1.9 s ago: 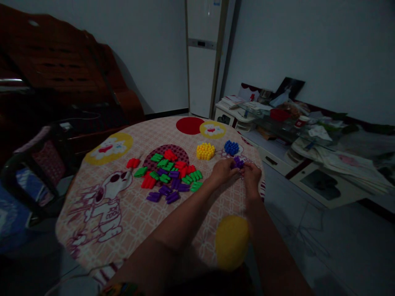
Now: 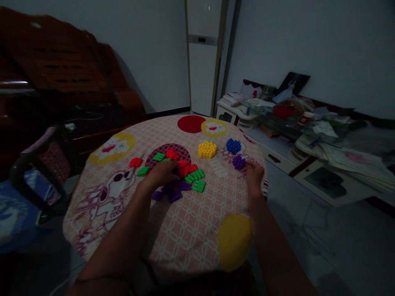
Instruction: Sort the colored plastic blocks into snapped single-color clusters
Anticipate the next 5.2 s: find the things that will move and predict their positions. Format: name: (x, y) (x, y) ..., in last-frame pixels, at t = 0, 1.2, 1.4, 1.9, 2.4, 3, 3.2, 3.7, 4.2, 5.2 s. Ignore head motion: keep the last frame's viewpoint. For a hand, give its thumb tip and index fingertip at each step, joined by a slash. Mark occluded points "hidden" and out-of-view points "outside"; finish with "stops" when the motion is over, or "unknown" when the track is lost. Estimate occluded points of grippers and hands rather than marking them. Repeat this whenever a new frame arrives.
purple plastic block: (177, 172) (232, 161) (232, 162) hidden hidden hidden hidden hidden hidden hidden
purple plastic block: hidden hidden hidden hidden hidden (161, 160) (166, 160) (190, 166) (186, 161) (248, 170)
left hand: (175, 177)/(177, 174) (230, 157)/(232, 162) (228, 159)/(231, 161) (172, 165)/(171, 167) (166, 176)/(166, 174) (165, 162)/(166, 156) (166, 160)/(168, 154) (191, 164)/(192, 161) (185, 159)/(186, 157) (207, 175)/(208, 172)
right hand: (248, 164)/(245, 162) (248, 165)/(244, 162) (248, 165)/(245, 162) (248, 166)/(245, 163) (248, 165)/(245, 163) (248, 165)/(245, 163) (248, 165)/(245, 163) (221, 165)/(219, 166) (200, 175)/(201, 177) (252, 168)/(250, 166)

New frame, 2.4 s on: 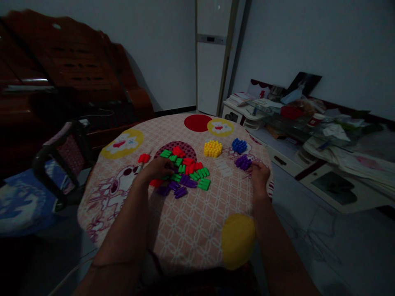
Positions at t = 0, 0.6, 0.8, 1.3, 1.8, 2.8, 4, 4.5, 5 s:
purple plastic block: (185, 180) (185, 180) (185, 180) hidden hidden hidden hidden (187, 176) (236, 164)
purple plastic block: hidden (168, 156) (173, 157) (196, 163) (192, 159) (253, 171) hidden hidden hidden
left hand: (172, 172)/(172, 170) (172, 159)/(173, 153) (173, 156)/(175, 151) (197, 162)/(197, 159) (192, 157)/(192, 154) (212, 173)/(213, 170) (184, 179)/(186, 176) (188, 176)/(193, 175) (236, 169)/(237, 167)
right hand: (253, 166)/(250, 163) (253, 166)/(250, 163) (253, 165)/(250, 163) (227, 164)/(224, 165) (205, 173)/(206, 175) (257, 169)/(256, 166) (256, 166)/(254, 169) stops

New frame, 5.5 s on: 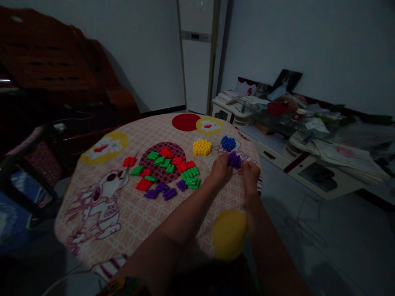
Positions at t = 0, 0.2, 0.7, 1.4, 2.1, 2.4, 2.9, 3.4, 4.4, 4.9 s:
purple plastic block: (162, 188) (162, 188) (162, 188) (162, 188) (162, 188) (162, 188) (164, 188) (201, 162) hidden hidden
purple plastic block: (182, 186) (182, 186) (189, 173) (199, 155) (229, 156) hidden hidden hidden hidden hidden
left hand: (228, 167)/(230, 160) (224, 168)/(227, 160) (181, 188)/(182, 182) (201, 161)/(202, 158) (229, 152)/(229, 153) (218, 165)/(220, 160) (158, 193)/(169, 186) (202, 169)/(204, 162) (211, 164)/(215, 155) (169, 196)/(172, 189)

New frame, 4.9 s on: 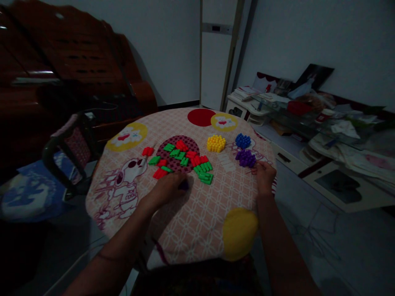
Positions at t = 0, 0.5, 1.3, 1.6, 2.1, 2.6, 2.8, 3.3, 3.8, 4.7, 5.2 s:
purple plastic block: (167, 183) (167, 183) (167, 183) (167, 183) (174, 179) (181, 176) (218, 169) (253, 165) (251, 163) hidden hidden
purple plastic block: (183, 185) (220, 162) (239, 158) (240, 158) hidden hidden hidden hidden hidden hidden hidden
green plastic block: (206, 167) (206, 167) (206, 167) (206, 167) (206, 167) (206, 167) (206, 167) (206, 167) (206, 167) (208, 168) (225, 159)
green plastic block: (199, 170) (199, 170) (199, 170) (199, 170) (199, 170) (199, 170) (199, 170) (199, 170) (199, 170) (200, 169) (202, 162)
left hand: (182, 187)/(185, 181) (220, 165)/(221, 160) (236, 164)/(240, 155) (237, 163)/(241, 151) (175, 177)/(182, 172) (180, 178)/(184, 175) (214, 170)/(220, 168) (253, 166)/(252, 165) (246, 167)/(248, 161) (201, 174)/(206, 168) (204, 165)/(206, 161)
right hand: (257, 164)/(255, 163) (257, 165)/(255, 163) (257, 164)/(254, 163) (257, 164)/(254, 163) (257, 164)/(254, 163) (257, 164)/(254, 163) (257, 165)/(254, 163) (258, 164)/(254, 163) (258, 164)/(254, 163) (213, 173)/(205, 165) (226, 162)/(225, 161)

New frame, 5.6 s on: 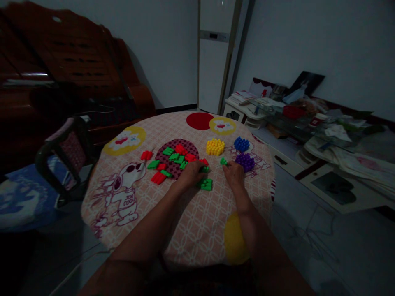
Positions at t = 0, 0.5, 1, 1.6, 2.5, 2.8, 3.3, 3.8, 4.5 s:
green plastic block: (206, 184) (206, 184) (207, 184) (220, 163) (221, 164) (221, 164) hidden hidden hidden
green plastic block: (174, 156) (174, 156) (174, 156) (174, 156) (173, 156) (173, 156) (216, 162) stops
left hand: (203, 174)/(205, 173) (201, 181)/(205, 174) (201, 189)/(207, 179) (221, 168)/(220, 163) (180, 153)/(175, 153) (178, 157)/(173, 159) (215, 166)/(213, 163) (218, 168)/(217, 164) (182, 158)/(179, 158)

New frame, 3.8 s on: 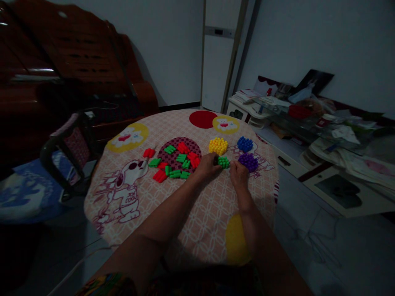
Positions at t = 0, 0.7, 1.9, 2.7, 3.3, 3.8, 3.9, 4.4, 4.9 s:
green plastic block: (170, 149) (170, 149) (170, 149) (173, 149) (222, 164) (224, 166) (224, 166) hidden hidden
green plastic block: (181, 158) (182, 157) (215, 162) (216, 164) hidden hidden hidden hidden hidden
green plastic block: (185, 175) (185, 175) (185, 175) (185, 175) (185, 175) (185, 175) (185, 175) (185, 175) (208, 164)
left hand: (220, 167)/(220, 163) (184, 157)/(181, 157) (217, 170)/(216, 160) (177, 151)/(176, 148) (221, 168)/(224, 168) (224, 167)/(225, 168) (220, 164)/(223, 163) (177, 176)/(180, 173) (207, 167)/(209, 162)

